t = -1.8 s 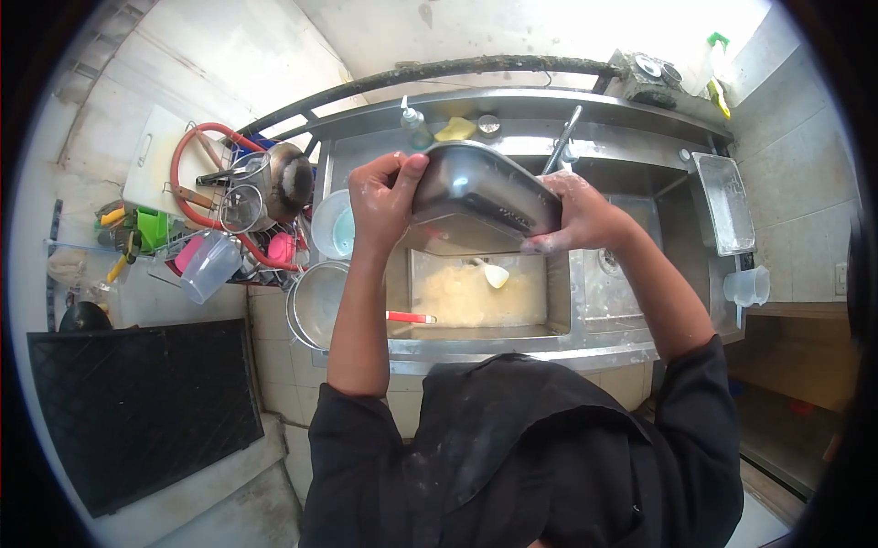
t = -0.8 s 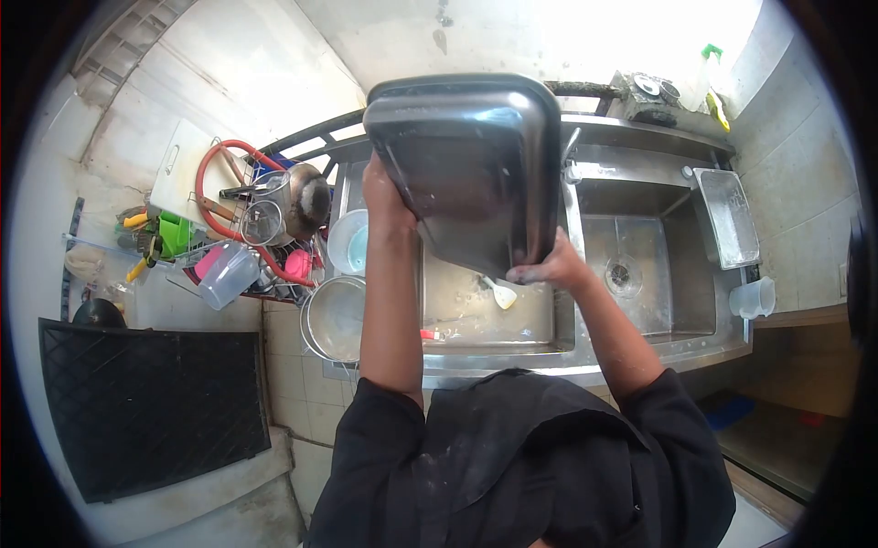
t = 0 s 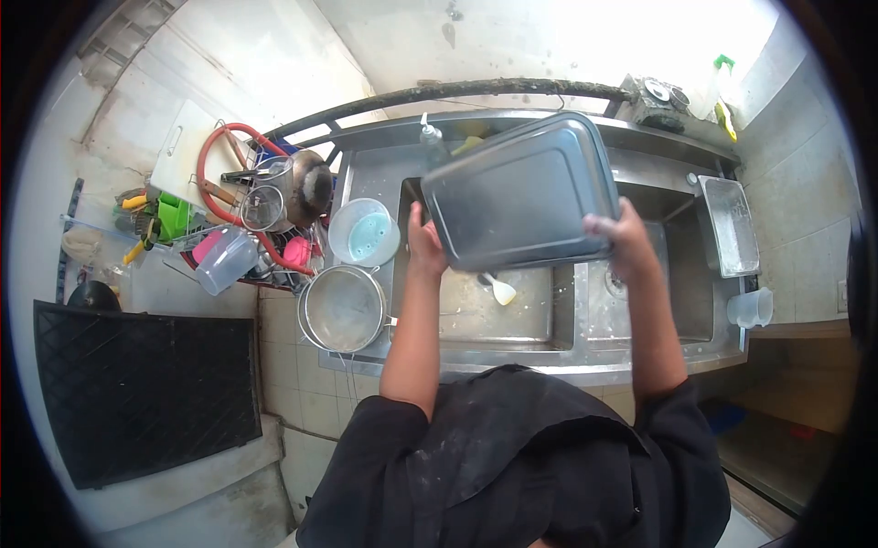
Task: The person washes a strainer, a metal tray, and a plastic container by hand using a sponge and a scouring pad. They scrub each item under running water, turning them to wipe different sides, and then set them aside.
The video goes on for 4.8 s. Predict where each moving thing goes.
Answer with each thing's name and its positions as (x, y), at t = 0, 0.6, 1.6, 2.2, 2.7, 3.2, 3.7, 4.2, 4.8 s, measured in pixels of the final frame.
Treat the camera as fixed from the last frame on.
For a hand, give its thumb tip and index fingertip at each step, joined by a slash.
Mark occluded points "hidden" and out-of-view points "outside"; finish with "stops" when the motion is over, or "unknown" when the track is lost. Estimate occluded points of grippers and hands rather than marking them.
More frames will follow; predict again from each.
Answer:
rectangular metal tray: (521, 195) (552, 188) (598, 304) stops
yellow sponge with gray scouring pad: hidden hidden (555, 292) (588, 292) (622, 289) (584, 316) (611, 287) (593, 282) (573, 271)
left hand: (422, 202)/(452, 192) (508, 211)/(540, 214) (552, 304)/(555, 288) (554, 304)/(552, 283) (559, 307)/(553, 286) (562, 287)/(555, 280) (563, 289)/(559, 285) (559, 294)/(559, 277) (555, 296)/(552, 272)
right hand: (581, 216)/(581, 200) (531, 282)/(540, 261) (568, 299)/(570, 286) (588, 304)/(598, 288) (614, 288)/(620, 277) (587, 326)/(581, 313) (602, 289)/(608, 279) (592, 283)/(596, 273) (575, 284)/(568, 273)

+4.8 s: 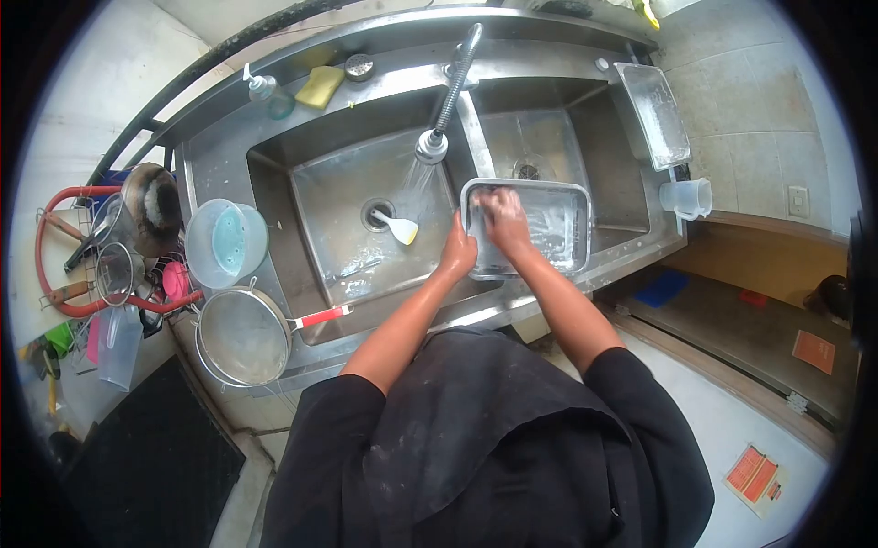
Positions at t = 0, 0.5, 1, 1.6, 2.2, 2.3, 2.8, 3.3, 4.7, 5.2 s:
rectangular metal tray: (527, 229) (524, 234) (523, 234) (521, 232) (521, 234) (523, 234) (562, 212) (674, 164) (205, 278) (169, 249)
yellow sponge with gray scouring pad: (484, 200) (487, 206) (497, 215) (492, 204) (499, 240) (490, 241) hidden hidden hidden (333, 152)
left hand: (469, 233)/(457, 204) (467, 238)/(455, 207) (465, 237)/(451, 210) (463, 238)/(449, 211) (463, 229)/(452, 202) (465, 228)/(456, 201) (523, 170)/(510, 153) (585, 137)/(610, 141) (181, 342)/(200, 281) (154, 339)/(167, 294)
right hand: (490, 215)/(479, 204) (491, 210)/(493, 198) (503, 239)/(496, 210) (473, 218)/(471, 208) (473, 256)/(470, 248) (469, 266)/(467, 255) (575, 268)/(578, 257) (651, 223)/(661, 186) (281, 166)/(274, 139) (326, 119)/(308, 148)

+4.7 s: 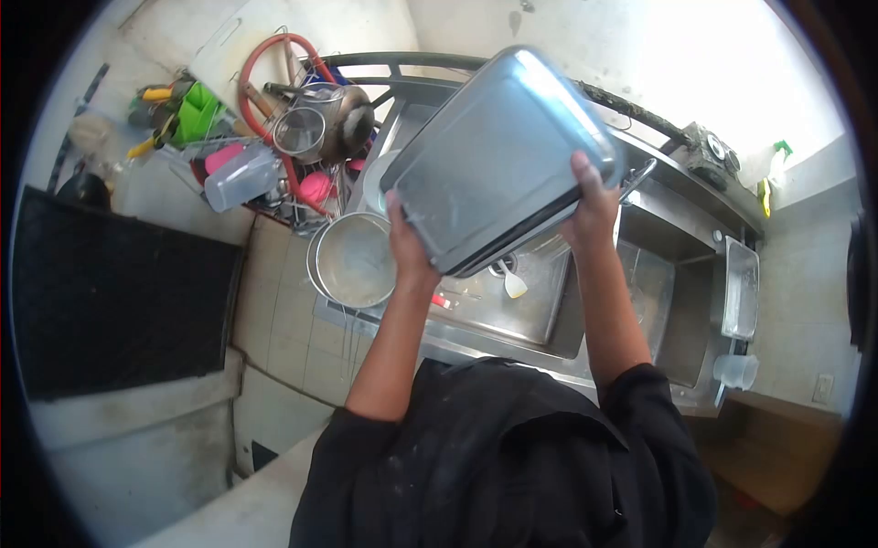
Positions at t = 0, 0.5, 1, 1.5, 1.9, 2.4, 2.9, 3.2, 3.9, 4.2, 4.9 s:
rectangular metal tray: (497, 162) (440, 150) (442, 155) (427, 164) (356, 172) (334, 195) (466, 239) (483, 242) (508, 269) stops
yellow sponge with gray scouring pad: hidden (564, 179) (550, 178) (461, 209) (492, 215) (439, 202) (390, 192) stops
white plastic rice paddle: (513, 284) (513, 284) (513, 284) (513, 284) (513, 284) (514, 281) (514, 278) (540, 251) (563, 227) (562, 220) (557, 219)
left hand: (391, 190)/(426, 175) (334, 181)/(368, 169) (355, 168)/(380, 165) (351, 188)/(365, 184) (275, 224)/(297, 207) (270, 244)/(288, 221) (476, 247)/(462, 238) (509, 255)/(500, 250) (542, 286)/(540, 286) (556, 221)/(566, 223) (540, 193)/(540, 195)
right hand: (581, 151)/(571, 140) (588, 152)/(564, 159) (506, 159)/(517, 160) (450, 191)/(458, 186) (491, 182)/(494, 191) (501, 244)/(499, 245) (515, 280)/(517, 287) (545, 254)/(541, 254) (571, 246)/(569, 243) (572, 250)/(570, 236) (569, 223)/(562, 220)

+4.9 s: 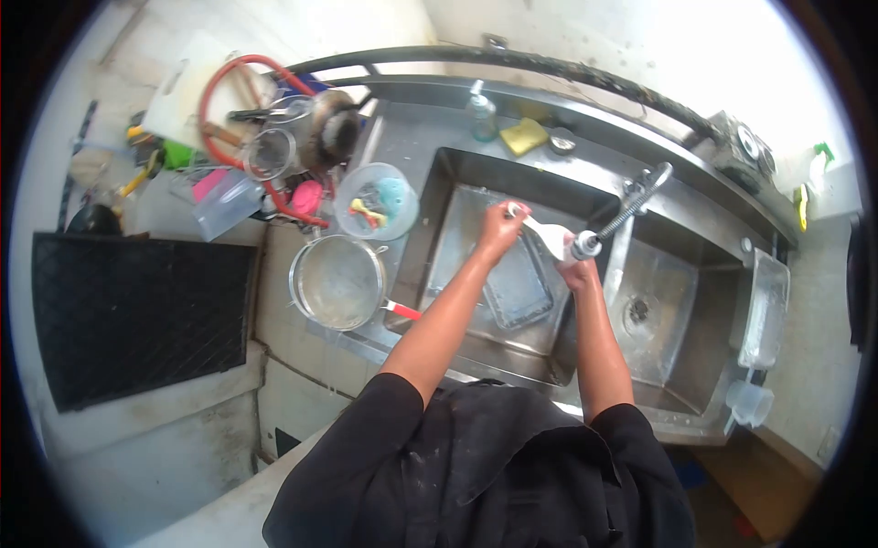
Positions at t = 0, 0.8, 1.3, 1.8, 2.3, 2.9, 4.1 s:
rectangular metal tray: (513, 284) (513, 284) (513, 284) (513, 284) (513, 284) (513, 284) (523, 231)
white plastic rice paddle: (549, 236) (464, 284) (85, 272) hidden hidden hidden hidden
left hand: (526, 207)/(528, 209) (467, 264)/(477, 244) (99, 266)/(94, 265) (120, 169)/(118, 163) (125, 171)/(122, 166) (346, 343)/(352, 341) (535, 275)/(545, 262)
right hand: (569, 234)/(562, 229) (483, 245)/(491, 246) (458, 245)/(454, 251) (487, 330)/(486, 329) (498, 332)/(497, 320) (599, 237)/(595, 235) (563, 273)/(563, 266)

